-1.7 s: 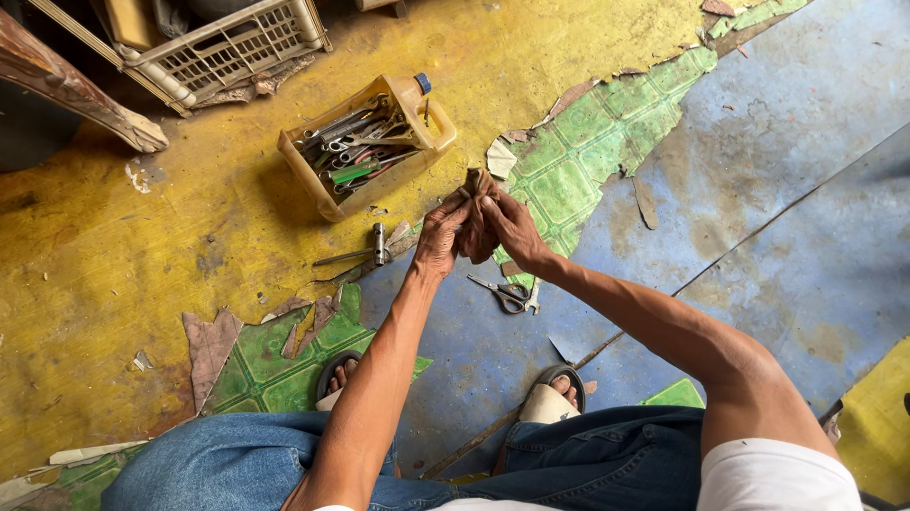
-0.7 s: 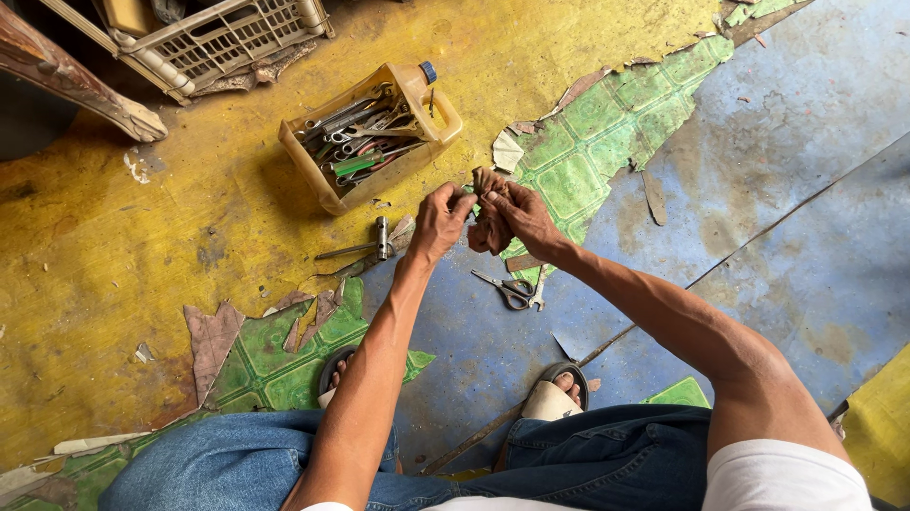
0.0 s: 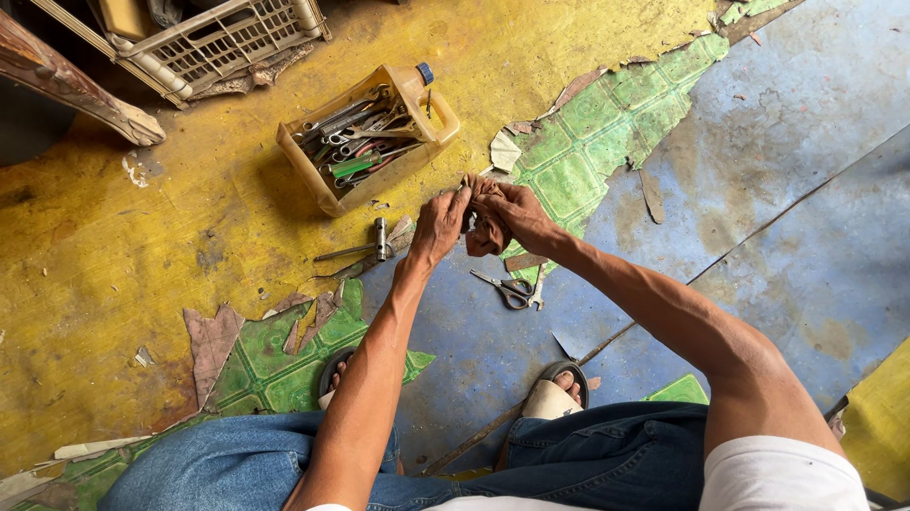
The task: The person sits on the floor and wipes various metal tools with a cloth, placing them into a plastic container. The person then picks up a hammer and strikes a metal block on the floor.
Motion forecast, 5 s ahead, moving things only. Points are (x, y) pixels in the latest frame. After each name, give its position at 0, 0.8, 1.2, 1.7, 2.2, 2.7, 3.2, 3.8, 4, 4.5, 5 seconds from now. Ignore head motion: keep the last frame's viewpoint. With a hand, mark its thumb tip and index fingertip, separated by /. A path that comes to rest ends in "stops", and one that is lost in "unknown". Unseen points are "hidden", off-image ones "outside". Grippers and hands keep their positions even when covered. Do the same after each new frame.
reddish-brown rag: (486, 220) (520, 218) (510, 243) stops
small round-tipped metal tool: (469, 217) (461, 181) (461, 173) (461, 180) (469, 181) (488, 204) hidden hidden hidden hidden hidden
left hand: (466, 190)/(460, 213) (451, 184)/(454, 186) (444, 174)/(454, 180) (442, 175)/(456, 191) (448, 176)/(459, 198) (434, 182)/(447, 204) (426, 175)/(440, 196) (623, 376)/(609, 367) (647, 492)/(649, 485) outside (565, 247)/(548, 284)
right hand: (483, 195)/(475, 202) (507, 178)/(500, 191) (475, 205)/(480, 196) (466, 194)/(467, 158) (472, 190)/(471, 167) (479, 216)/(487, 217) (497, 32)/(529, 10) (578, 157)/(588, 148) (585, 176)/(591, 161) (582, 241)/(592, 237) (552, 282)/(525, 275)

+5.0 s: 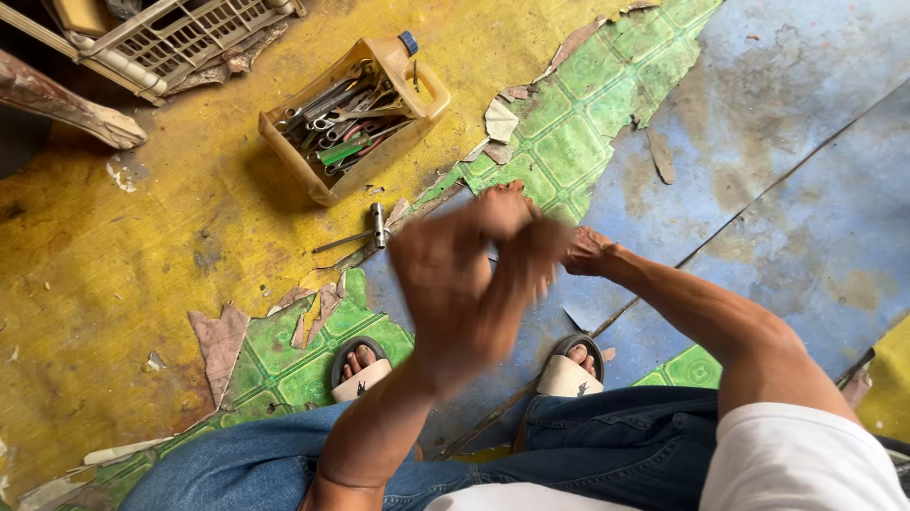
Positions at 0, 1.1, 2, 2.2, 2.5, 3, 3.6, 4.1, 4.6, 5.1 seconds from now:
reddish-brown rag: (509, 192) (509, 192) (482, 196) (484, 183) (490, 186) (491, 190) (491, 184) (479, 195) (482, 181) (488, 170)
small open-end wrench: hidden (479, 199) (462, 181) hidden hidden hidden hidden (439, 168) (448, 146) (436, 158)
left hand: (558, 231)/(544, 270) (481, 195)/(479, 193) (468, 185)/(473, 185) (473, 192)/(473, 204) (465, 168)/(460, 188) (463, 165)/(466, 166) (469, 160)/(466, 163) (429, 142)/(438, 137) (454, 155)/(460, 157) (429, 142)/(439, 152)
right hand: (559, 253)/(530, 248) (492, 204)/(491, 201) (476, 190)/(472, 177) (486, 175)/(484, 170) (493, 154)/(493, 178) (475, 170)/(469, 167) (494, 148)/(492, 179) (485, 163)/(471, 178) (473, 168)/(472, 172) (489, 161)/(485, 167)

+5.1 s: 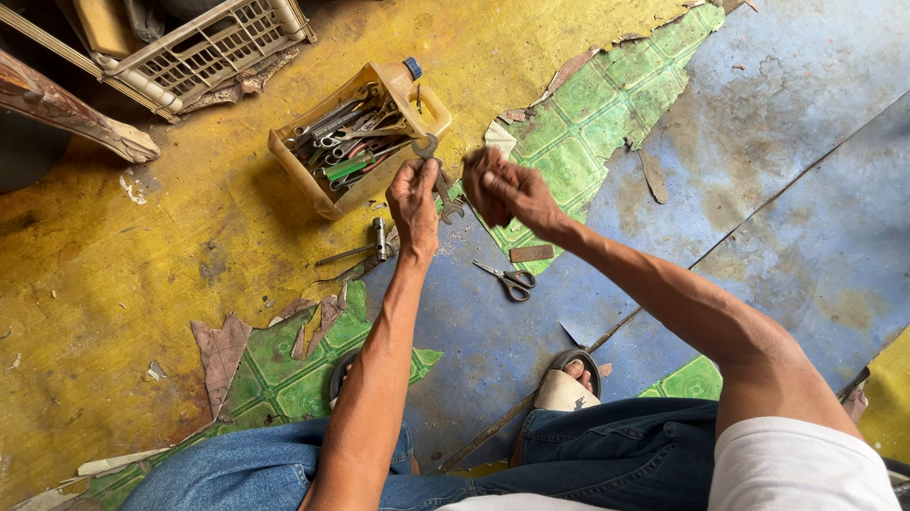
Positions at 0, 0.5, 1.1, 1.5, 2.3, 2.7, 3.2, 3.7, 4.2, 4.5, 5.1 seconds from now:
reddish-brown rag: (486, 187) (491, 159) (547, 230) (531, 245) (550, 202) stops
small open-end wrench: (438, 177) (465, 181) (468, 180) (461, 203) (469, 241) (419, 225) (432, 224) (432, 223) (427, 225) (431, 238) (401, 202)
flat brown rectangular strip: (530, 253) (530, 253) (530, 253) (530, 253) (525, 251) (446, 187) (422, 83) hidden hidden hidden hidden
black-handled scissors: (509, 280) (509, 280) (509, 280) (509, 280) (509, 280) (509, 280) (509, 280) (509, 280) (506, 281) (494, 263) (427, 214)
left hand: (431, 163)/(441, 172) (471, 183)/(469, 182) (471, 189)/(468, 187) (468, 205)/(464, 214) (474, 242)/(466, 244) (430, 218)/(431, 231) (439, 222)/(443, 239) (442, 221)/(438, 235) (438, 222)/(435, 239) (454, 230)/(444, 241) (416, 192)/(414, 208)
right hand: (488, 181)/(484, 187) (498, 148)/(489, 161) (523, 214)/(541, 231) (519, 258)/(542, 246) (521, 256)/(542, 251) (458, 190)/(466, 208) (432, 105)/(428, 106) (492, 172)/(500, 172) (519, 298)/(528, 271) (496, 274)/(511, 266) (438, 223)/(444, 222)

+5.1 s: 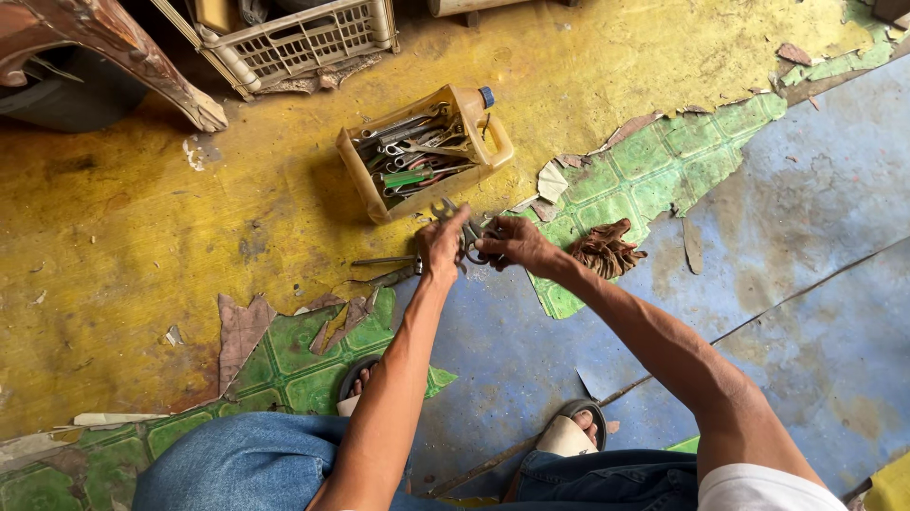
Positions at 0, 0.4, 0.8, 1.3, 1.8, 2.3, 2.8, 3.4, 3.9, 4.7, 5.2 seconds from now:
reddish-brown rag: (606, 251) (606, 251) (606, 251) (580, 262) (561, 200) (570, 211) (569, 229) (569, 231) (569, 235) (586, 228) (589, 222)
small open-end wrench: (445, 217) (388, 201) (387, 219) (419, 232) (511, 188) hidden hidden hidden hidden (513, 169) (515, 180)
black-handled scissors: (476, 237) (470, 181) (424, 158) stops
left hand: (462, 211)/(457, 226) (379, 182)/(393, 186) (409, 216)/(402, 221) (441, 237)/(422, 231) (508, 198)/(511, 194) (524, 190)/(520, 199) (518, 179)/(516, 203) (521, 186)/(517, 201) (523, 190)/(517, 198) (509, 180)/(518, 169) (520, 187)/(518, 180)
right hand: (479, 245)/(483, 245) (479, 182)/(486, 189) (501, 203)/(515, 184) (563, 236)/(567, 239) (538, 184)/(526, 165) (543, 171)/(529, 171) (534, 180)/(524, 173) (529, 177)/(524, 178) (531, 179)/(528, 178) (556, 180)/(554, 160) (556, 177)/(556, 156)

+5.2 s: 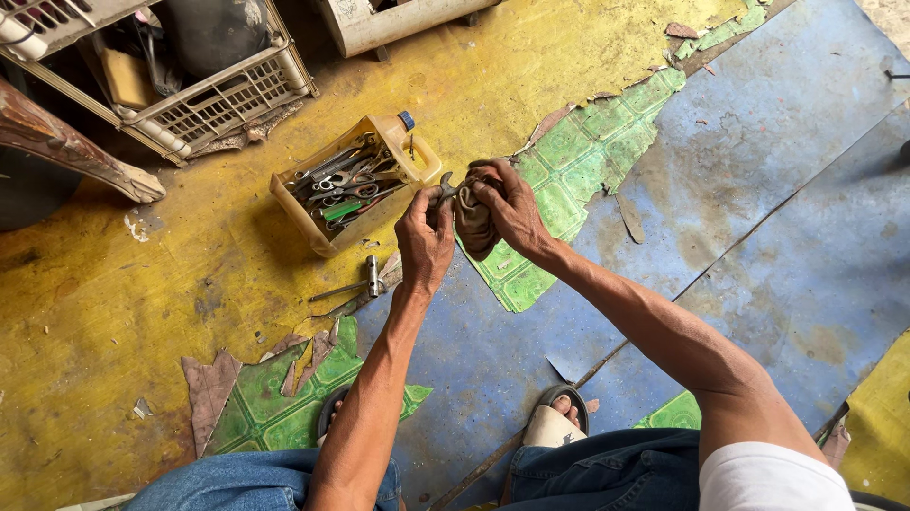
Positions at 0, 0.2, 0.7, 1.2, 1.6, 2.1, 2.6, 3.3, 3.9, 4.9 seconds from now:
reddish-brown rag: (476, 216) (475, 207) (502, 184) (557, 205) (723, 168) outside outside outside outside (615, 19)
small open-end wrench: (442, 194) (441, 194) (477, 174) (515, 188) (613, 169) (769, 43) outside outside outside hidden
left hand: (447, 199)/(445, 194) (446, 202)/(447, 197) (481, 175)/(481, 170) (545, 178)/(536, 198) (658, 164)/(644, 180) (824, 33)/(794, 55) outside outside outside (593, 30)/(575, 1)
right hand: (476, 184)/(474, 165) (471, 186)/(474, 164) (488, 159)/(493, 155) (546, 202)/(535, 181) (699, 174)/(679, 160) (880, 2)/outside outside outside outside outside

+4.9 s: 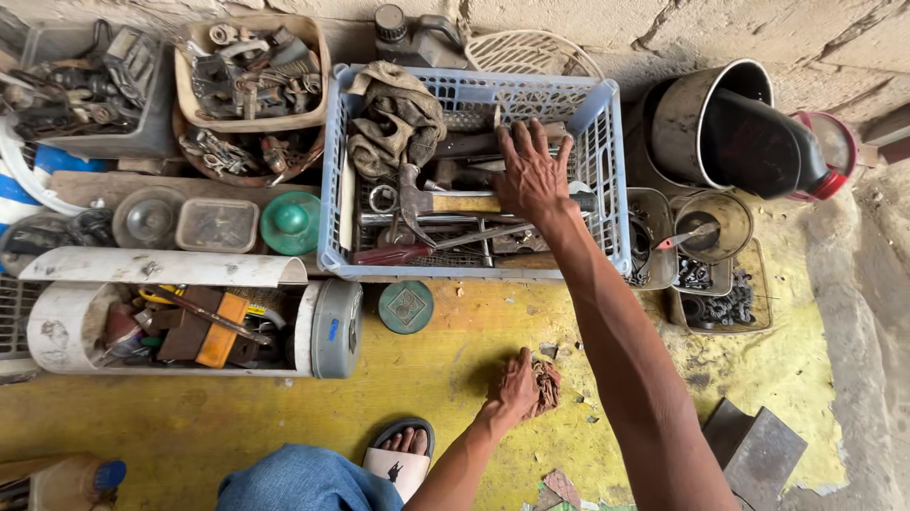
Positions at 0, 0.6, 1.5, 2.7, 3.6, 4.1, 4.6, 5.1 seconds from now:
small open-end wrench: hidden hidden (690, 421) (707, 449) stops
dark claw hammer: (483, 143) (526, 137) (771, 505) (751, 509) outside outside outside outside
left hand: (530, 365)/(527, 321) (529, 377)/(529, 327) (693, 420)/(697, 412) (716, 456)/(704, 456) (726, 460)/(714, 463) (709, 443)/(705, 450) (704, 453)/(706, 450) (711, 462)/(712, 459)
right hand: (483, 172)/(493, 111) (569, 143)/(568, 119) outside outside outside outside outside outside

